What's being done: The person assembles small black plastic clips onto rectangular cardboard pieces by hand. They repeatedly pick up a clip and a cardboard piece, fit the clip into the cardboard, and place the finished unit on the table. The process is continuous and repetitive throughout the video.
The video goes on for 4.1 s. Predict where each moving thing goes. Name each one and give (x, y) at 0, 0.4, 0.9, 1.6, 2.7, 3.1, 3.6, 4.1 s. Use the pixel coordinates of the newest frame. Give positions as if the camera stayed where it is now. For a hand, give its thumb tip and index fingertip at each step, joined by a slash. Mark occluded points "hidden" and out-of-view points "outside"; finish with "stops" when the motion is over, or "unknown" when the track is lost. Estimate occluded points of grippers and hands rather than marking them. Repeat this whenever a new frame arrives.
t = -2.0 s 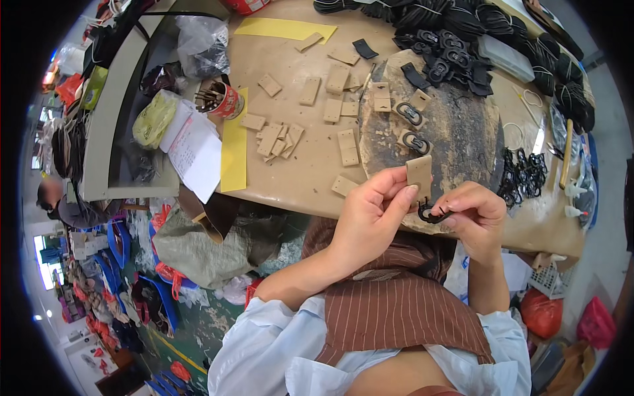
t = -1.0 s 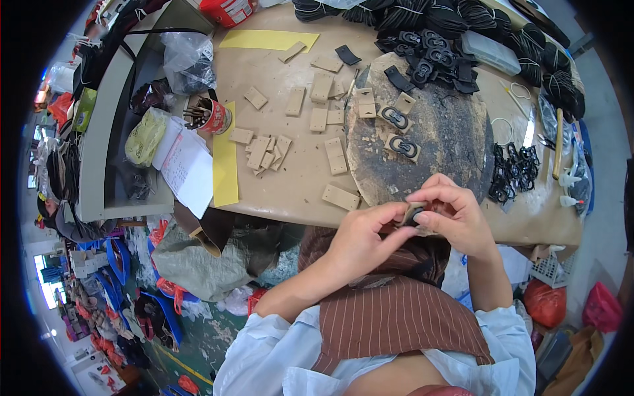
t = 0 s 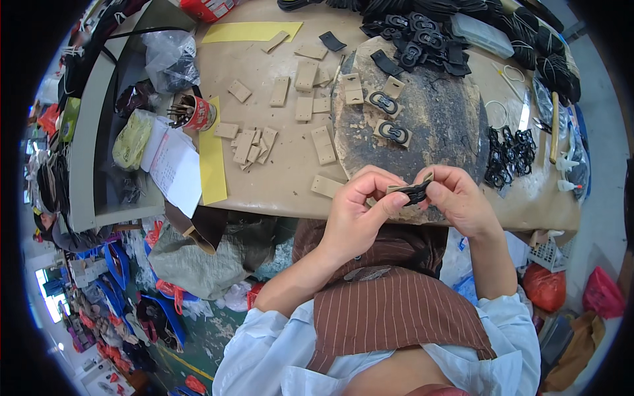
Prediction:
tan cardboard piece: (410, 186) (415, 189) (408, 141) (372, 102) stops
black plastic clip: (412, 194) (415, 197) (411, 141) (371, 98) stops
black plastic clip: hidden hidden hidden (416, 201) hidden hidden (443, 186) (423, 189)
left hand: (403, 197)/(401, 196) (397, 192)/(401, 191) (397, 134)/(391, 130) (413, 195)/(425, 190) (407, 241)/(413, 184) (408, 238)/(417, 176) (309, 76)/(285, 59) (273, 129)/(266, 122)
right hand: (425, 184)/(423, 188) (428, 199)/(430, 198) (485, 141)/(485, 125) (432, 203)/(427, 182) (416, 259)/(398, 239) (426, 250)/(413, 230) (453, 214)/(460, 200) (430, 202)/(432, 183)

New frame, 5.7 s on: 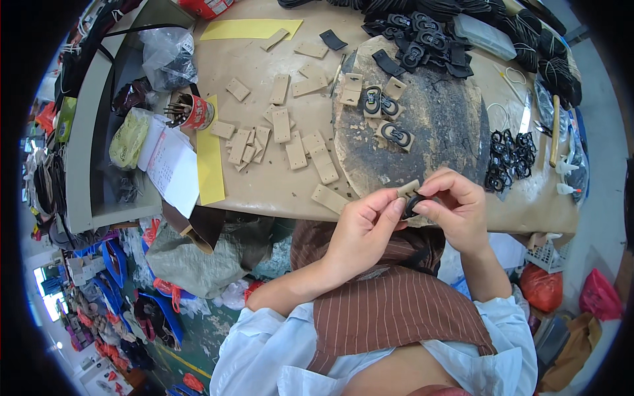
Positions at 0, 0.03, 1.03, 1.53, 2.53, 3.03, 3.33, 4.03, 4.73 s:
tan cardboard piece: (407, 190) (408, 190) (413, 178) (412, 192) (349, 88) stops
black plastic clip: (413, 204) (414, 204) (416, 186) (413, 198) hidden hidden hidden hidden hidden
tan cardboard piece: (274, 40) (274, 40) (274, 40) (274, 40) (274, 40) (274, 40) (274, 40) (274, 40) (328, 70)
black plastic clip: hidden hidden hidden hidden (509, 132) (409, 207) (402, 201) (415, 207) (431, 213)
left hand: (400, 204)/(412, 192) (401, 206)/(412, 192) (404, 191)/(403, 182) (402, 205)/(402, 198) (391, 160)/(393, 137) (409, 205)/(420, 202) (401, 200)/(403, 187) (409, 223)/(414, 185) (327, 75)/(332, 72)
right hand: (421, 209)/(422, 192) (421, 209)/(421, 191) (428, 186)/(426, 174) (426, 196)/(425, 187) (516, 130)/(517, 126) (425, 224)/(422, 204) (404, 230)/(408, 222) (421, 245)/(418, 228) (442, 228)/(448, 207)

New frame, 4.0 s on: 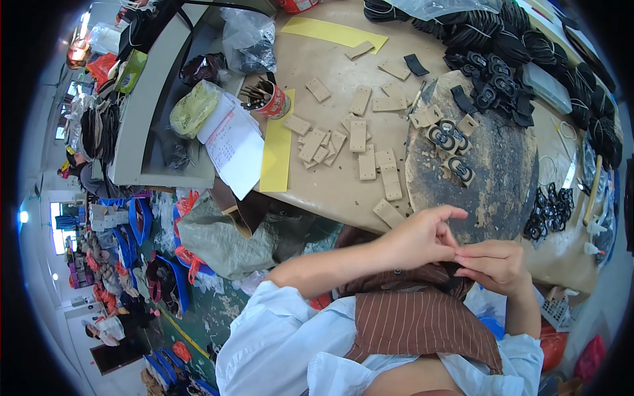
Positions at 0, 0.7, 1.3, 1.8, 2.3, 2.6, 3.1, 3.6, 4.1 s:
tan cardboard piece: (360, 49) (410, 95) (475, 199) (471, 207) (469, 225) (468, 226) (481, 217) (473, 208) (472, 204)
black plastic clip: (468, 239) (482, 247) (480, 241) (469, 223) (471, 233) (466, 232) (479, 224) (472, 215) (470, 206)
left hand: (455, 253)/(465, 219) (410, 99)/(413, 98) (460, 214)/(473, 191) (459, 216)/(472, 202) (456, 240)/(468, 224) (452, 228)/(464, 198) (467, 224)/(466, 203) (461, 211)/(464, 208) (459, 189)/(462, 188)
right hand: (461, 275)/(463, 259) (485, 263)/(494, 245) (482, 250)/(493, 238) (476, 228)/(481, 217) (473, 237)/(478, 222) (471, 234)/(471, 220) (487, 230)/(489, 214) (482, 215)/(478, 215) (485, 219)/(481, 208)

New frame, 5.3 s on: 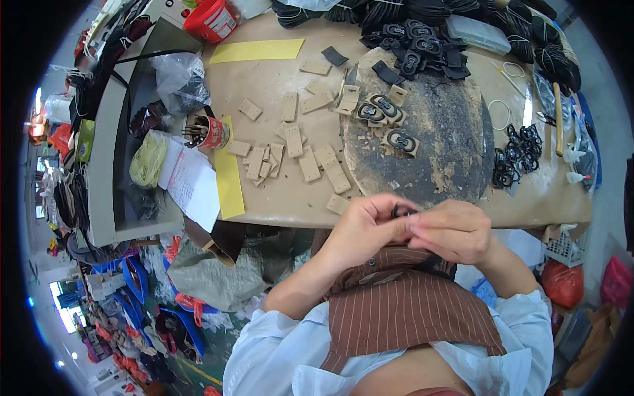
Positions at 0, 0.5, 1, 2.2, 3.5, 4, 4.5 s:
tan cardboard piece: (317, 102) (317, 102) (320, 101) (428, 174) (424, 193) (436, 198) (426, 194)
black plastic clip: (403, 213) (412, 231) (427, 202) (441, 209) (428, 199) (437, 198) (427, 194)
left hand: (408, 217)/(414, 208) (404, 226)/(406, 184) (330, 108)/(327, 92) (412, 200)/(417, 183) (415, 205)/(412, 189) (420, 194)/(427, 200) (412, 194)/(417, 199)
right hand: (415, 242)/(416, 229) (421, 249)/(406, 226) (435, 221)/(436, 204) (453, 220)/(459, 209) (443, 197)/(440, 183) (451, 189)/(444, 191) (439, 185)/(434, 189)

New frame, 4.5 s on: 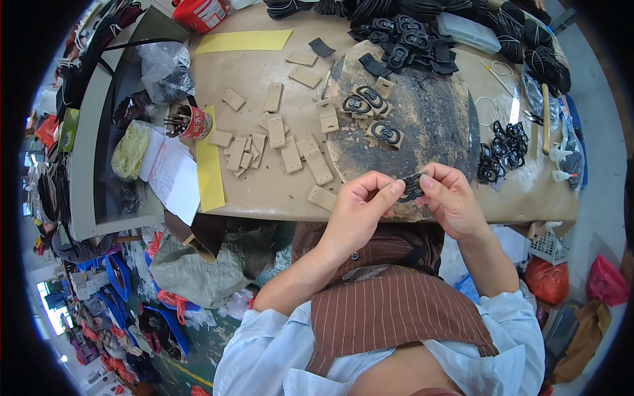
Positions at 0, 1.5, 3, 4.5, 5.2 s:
tan cardboard piece: (411, 186) (372, 96) stops
black plastic clip: (411, 187) (372, 95) stops
black plastic clip: hidden hidden (403, 195) hidden (431, 219)
cardboard piece with black clip: (386, 133) (377, 133) (363, 114) stops
left hand: (397, 185)/(402, 190) (376, 143)/(348, 102) (402, 189)/(409, 187) (406, 222)/(406, 220) (280, 94)/(271, 91)
right hand: (425, 176)/(419, 180) (547, 332)/(547, 327) (416, 207)/(413, 192) (416, 236)/(417, 221) (443, 226)/(449, 205)

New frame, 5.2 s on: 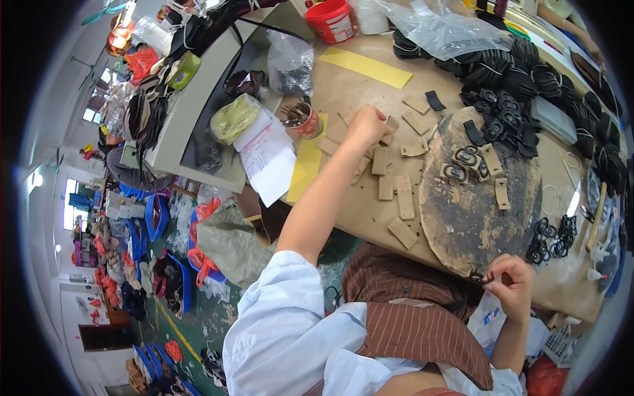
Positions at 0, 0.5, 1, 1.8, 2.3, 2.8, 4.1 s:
tan cardboard piece: (389, 126) (489, 210) (495, 230) (479, 247) (484, 240) (483, 235) (476, 165)
black plastic clip: (479, 277) (497, 242) (491, 244) (480, 254) (481, 245) (483, 237) (476, 165)
left hand: (390, 127)/(383, 121) (478, 216)/(487, 207) (476, 243)/(487, 226) (464, 263)/(474, 246) (473, 247)/(477, 238) (470, 235)/(474, 232) (484, 249)/(490, 235)
right hand: (486, 287)/(498, 270) (495, 257)/(506, 248) (494, 251)/(502, 241) (480, 261)/(492, 235) (487, 247)/(490, 240) (494, 238)/(489, 234) (509, 242)/(512, 232)

